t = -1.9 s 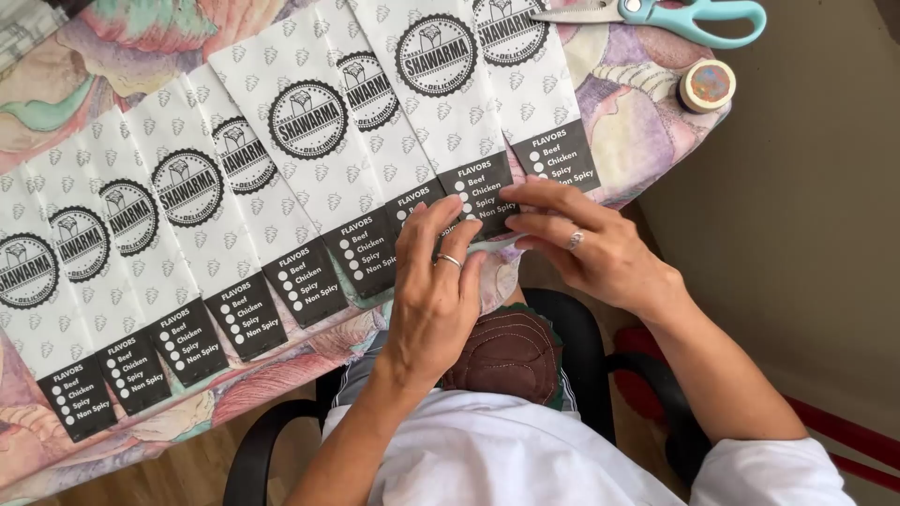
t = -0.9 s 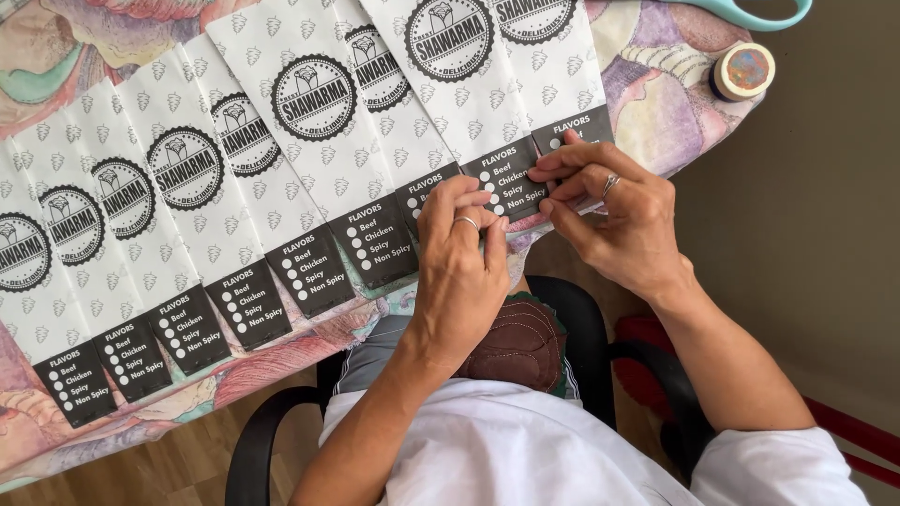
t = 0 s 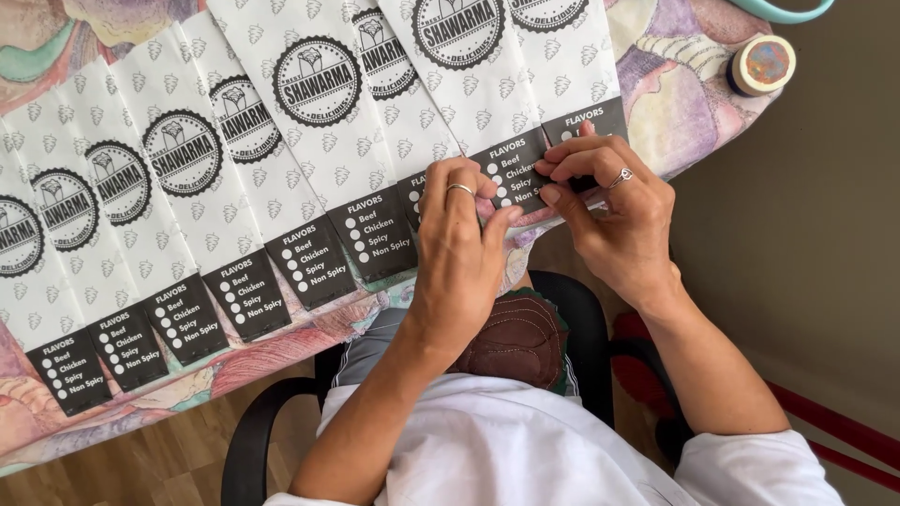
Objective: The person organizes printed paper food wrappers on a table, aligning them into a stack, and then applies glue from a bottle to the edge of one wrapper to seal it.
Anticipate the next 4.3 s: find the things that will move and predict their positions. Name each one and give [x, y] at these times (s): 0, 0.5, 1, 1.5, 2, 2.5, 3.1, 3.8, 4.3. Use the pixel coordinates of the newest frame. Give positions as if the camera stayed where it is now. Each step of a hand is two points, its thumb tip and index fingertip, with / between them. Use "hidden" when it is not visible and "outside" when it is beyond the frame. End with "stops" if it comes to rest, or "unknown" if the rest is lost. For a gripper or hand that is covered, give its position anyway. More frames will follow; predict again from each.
printed shawarma paper wrapper: [404, 87] [404, 87] [404, 87] [404, 87] [410, 98] [416, 99] [415, 103] stops
printed shawarma paper wrapper: [471, 63] [475, 62] [471, 66] [470, 70] [492, 72] stops
left hand: [521, 206]/[493, 204] [512, 216]/[499, 207] [519, 215]/[504, 204] [510, 245]/[510, 225] [455, 263]/[445, 247] [450, 251]/[450, 254] [443, 247]/[424, 239] [452, 243]/[437, 214] [473, 230]/[440, 191]
right hand: [537, 179]/[552, 179] [547, 177]/[555, 178] [532, 185]/[548, 174] [543, 200]/[509, 203] [478, 243]/[472, 232] [484, 227]/[486, 231] [473, 209]/[486, 209] [473, 207]/[481, 213] [474, 211]/[480, 216]

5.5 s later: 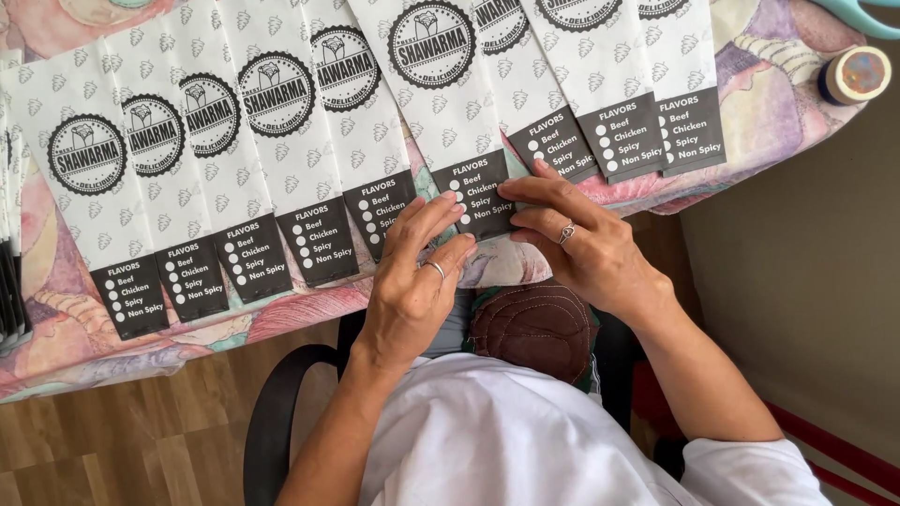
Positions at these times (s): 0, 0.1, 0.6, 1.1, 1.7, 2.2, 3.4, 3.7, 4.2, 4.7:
left hand: [474, 245]/[472, 240] [476, 243]/[470, 240] [469, 225]/[456, 232] [458, 233]/[451, 212] [460, 231]/[457, 212] [476, 221]/[463, 208] [391, 264]/[387, 252] [390, 267]/[390, 265] [389, 244]/[371, 249] [418, 237]/[378, 226]
right hand: [506, 227]/[510, 222] [509, 221]/[510, 223] [505, 211]/[518, 220] [498, 206]/[508, 201] [482, 209]/[502, 196] [508, 200]/[508, 198] [433, 246]/[422, 242] [436, 244]/[432, 248] [411, 233]/[418, 225] [425, 233]/[421, 224]

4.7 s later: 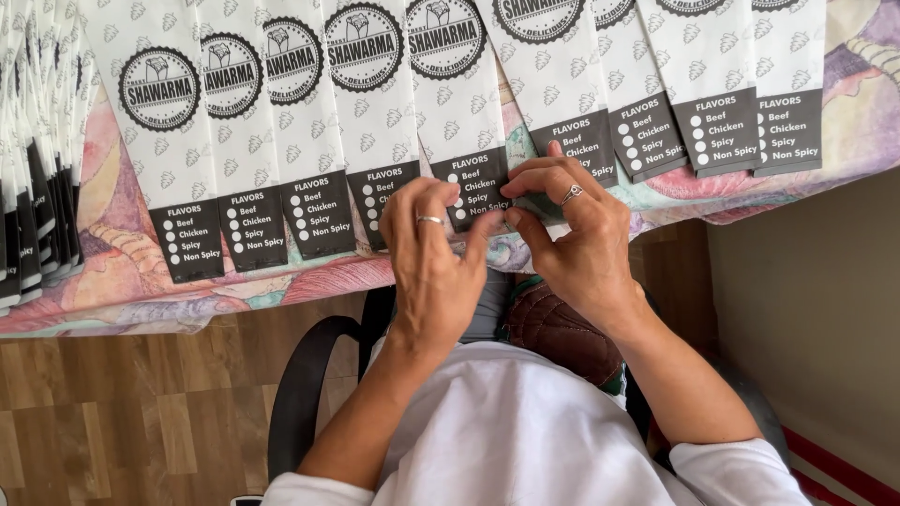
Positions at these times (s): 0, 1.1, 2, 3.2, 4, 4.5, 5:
printed shawarma paper wrapper: [297, 104] [297, 104] [297, 104] [297, 104] [343, 102] [349, 108] [347, 110]
printed shawarma paper wrapper: [368, 90] [366, 90] [379, 92] [375, 96] [438, 81] [432, 86] [432, 86]
printed shawarma paper wrapper: [451, 77] [444, 67] [478, 119] stops
left hand: [495, 209]/[459, 193] [388, 249]/[376, 231] [392, 231]/[387, 242] [391, 228]/[375, 212] [432, 249]/[388, 212] [354, 250]/[356, 240] [347, 249]/[359, 246]
right hand: [505, 206]/[507, 194] [493, 206]/[469, 187] [432, 219]/[440, 229] [418, 219]/[426, 205] [501, 197]/[463, 185] [403, 247]/[399, 230] [404, 226]/[406, 236]

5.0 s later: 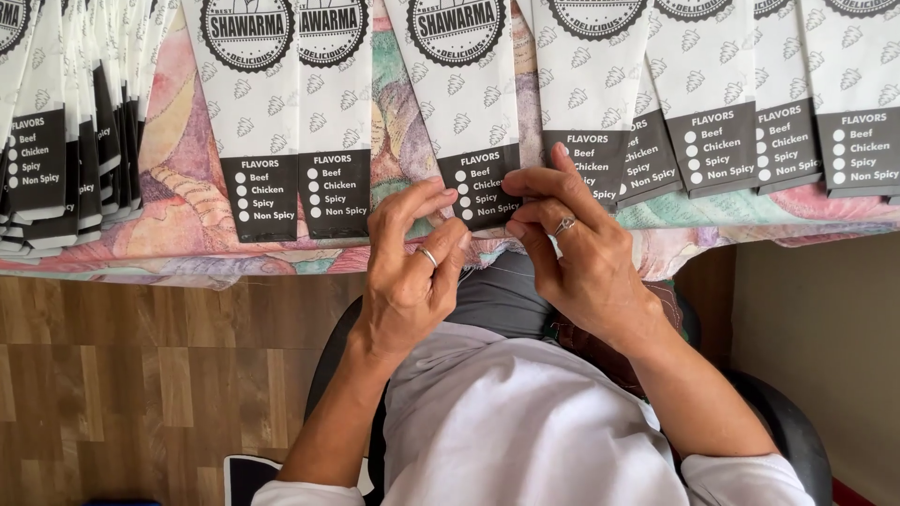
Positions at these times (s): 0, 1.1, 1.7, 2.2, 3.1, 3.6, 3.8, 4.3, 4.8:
printed shawarma paper wrapper: [253, 84] [253, 84] [253, 84] [253, 84] [253, 84] [253, 84] [253, 84] [253, 84] [454, 81]
printed shawarma paper wrapper: [333, 79] [333, 79] [331, 73] [453, 73] [448, 79] [448, 78] [451, 77] [457, 68] [541, 64]
printed shawarma paper wrapper: [463, 76] [463, 79] [473, 70] [550, 71] [546, 76] [546, 76] [546, 76] [546, 76] hidden
left hand: [455, 233]/[461, 229] [455, 215]/[439, 196] [354, 192]/[328, 160] [502, 234]/[459, 178] [435, 221]/[424, 225] [420, 223]/[430, 192] [468, 215]/[416, 178] [314, 181]/[298, 152] [535, 223]/[478, 146]
right hand: [520, 215]/[522, 226] [509, 208]/[508, 191] [524, 209]/[492, 193] [569, 213]/[536, 206] [490, 213]/[496, 231] [486, 216]/[470, 196] [485, 210]/[473, 194] [496, 212]/[472, 195] [599, 208]/[573, 171]

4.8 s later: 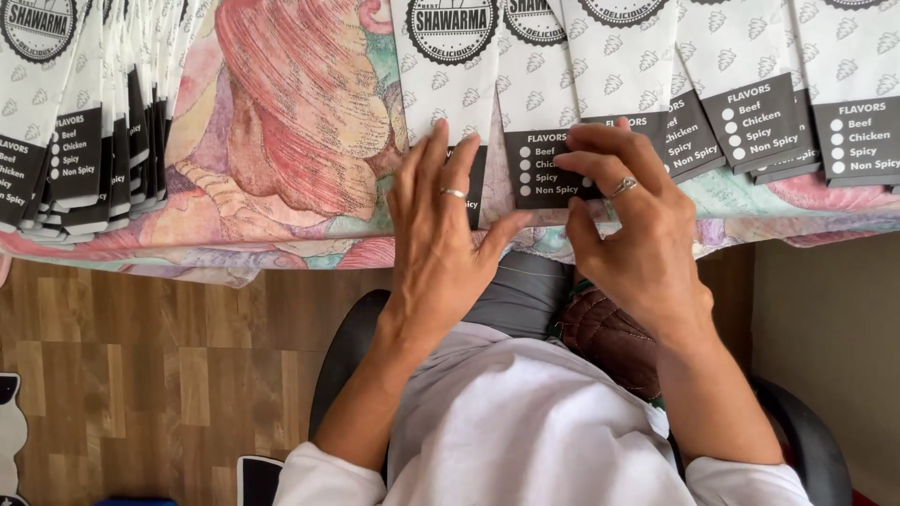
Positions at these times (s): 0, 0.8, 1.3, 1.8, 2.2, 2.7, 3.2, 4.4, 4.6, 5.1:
printed shawarma paper wrapper: [450, 77] [440, 85] [442, 86] [445, 82] [449, 76] [454, 69] [454, 69] [454, 69] [440, 71] [543, 39]
printed shawarma paper wrapper: [536, 63] [533, 68] [533, 68] [533, 68] [533, 68] [533, 68] [533, 68] [533, 68] [533, 68] [609, 64]
printed shawarma paper wrapper: [852, 48] [852, 48] [852, 48] [852, 48] [852, 48] [852, 48] [852, 48] [852, 48] outside hidden
left hand: [529, 212]/[473, 138] [429, 227]/[430, 223] [428, 208]/[403, 212] [412, 201]/[409, 191] [421, 207]/[387, 186] [470, 270]/[455, 260] [622, 338]/[603, 296] [522, 226]/[510, 170] [479, 126]/[383, 31] [598, 50]/outside
right hand: [588, 195]/[561, 158] [489, 224]/[481, 221] [476, 207]/[487, 213] [485, 211]/[475, 184] [479, 205]/[473, 184] [571, 237]/[583, 204] [629, 330]/[658, 305] outside [803, 91]/[896, 16] [655, 82]/outside

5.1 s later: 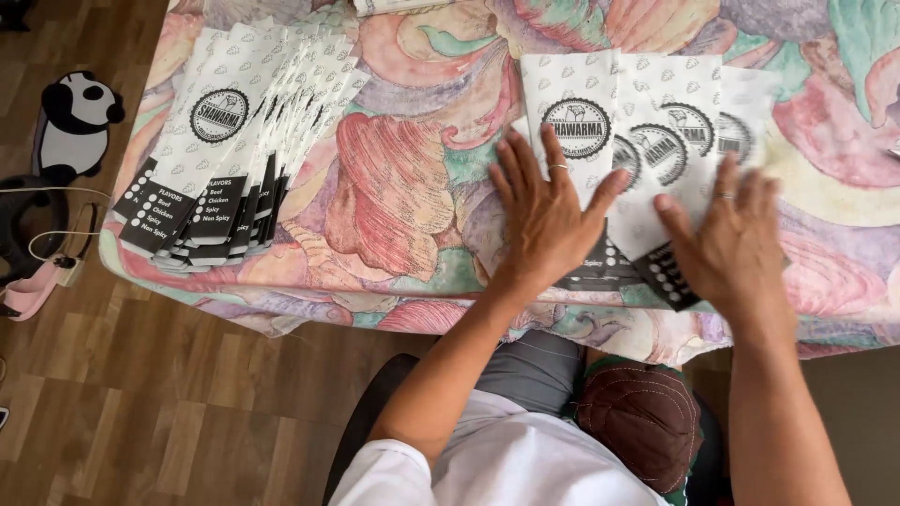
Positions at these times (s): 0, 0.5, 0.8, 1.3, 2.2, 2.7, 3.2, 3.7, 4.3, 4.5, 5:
printed shawarma paper wrapper: [578, 162] [589, 179] [603, 180] hidden hidden hidden hidden hidden hidden hidden hidden
stack of shawarma paper wrappers: [650, 171] [611, 184] [609, 186] [618, 125] [609, 162] [615, 183] [630, 191] [631, 197] [631, 195] [633, 194] [623, 198]
left hand: [618, 173]/[538, 122] [606, 166]/[540, 135] [607, 182]/[558, 157] [595, 178]/[554, 155] [624, 193]/[568, 137] [542, 187]/[513, 123] [562, 182]/[523, 113] [563, 186]/[526, 116] [563, 188]/[526, 120] stops
right hand: [658, 198]/[729, 152] [643, 205]/[687, 164] [619, 208]/[671, 137] [645, 174]/[655, 128] [681, 221]/[737, 175] [744, 200]/[764, 186] [878, 197]/[817, 170] [792, 208]/[799, 197] [793, 223]/[794, 216] [803, 222]/[806, 221] [775, 221]/[786, 205]

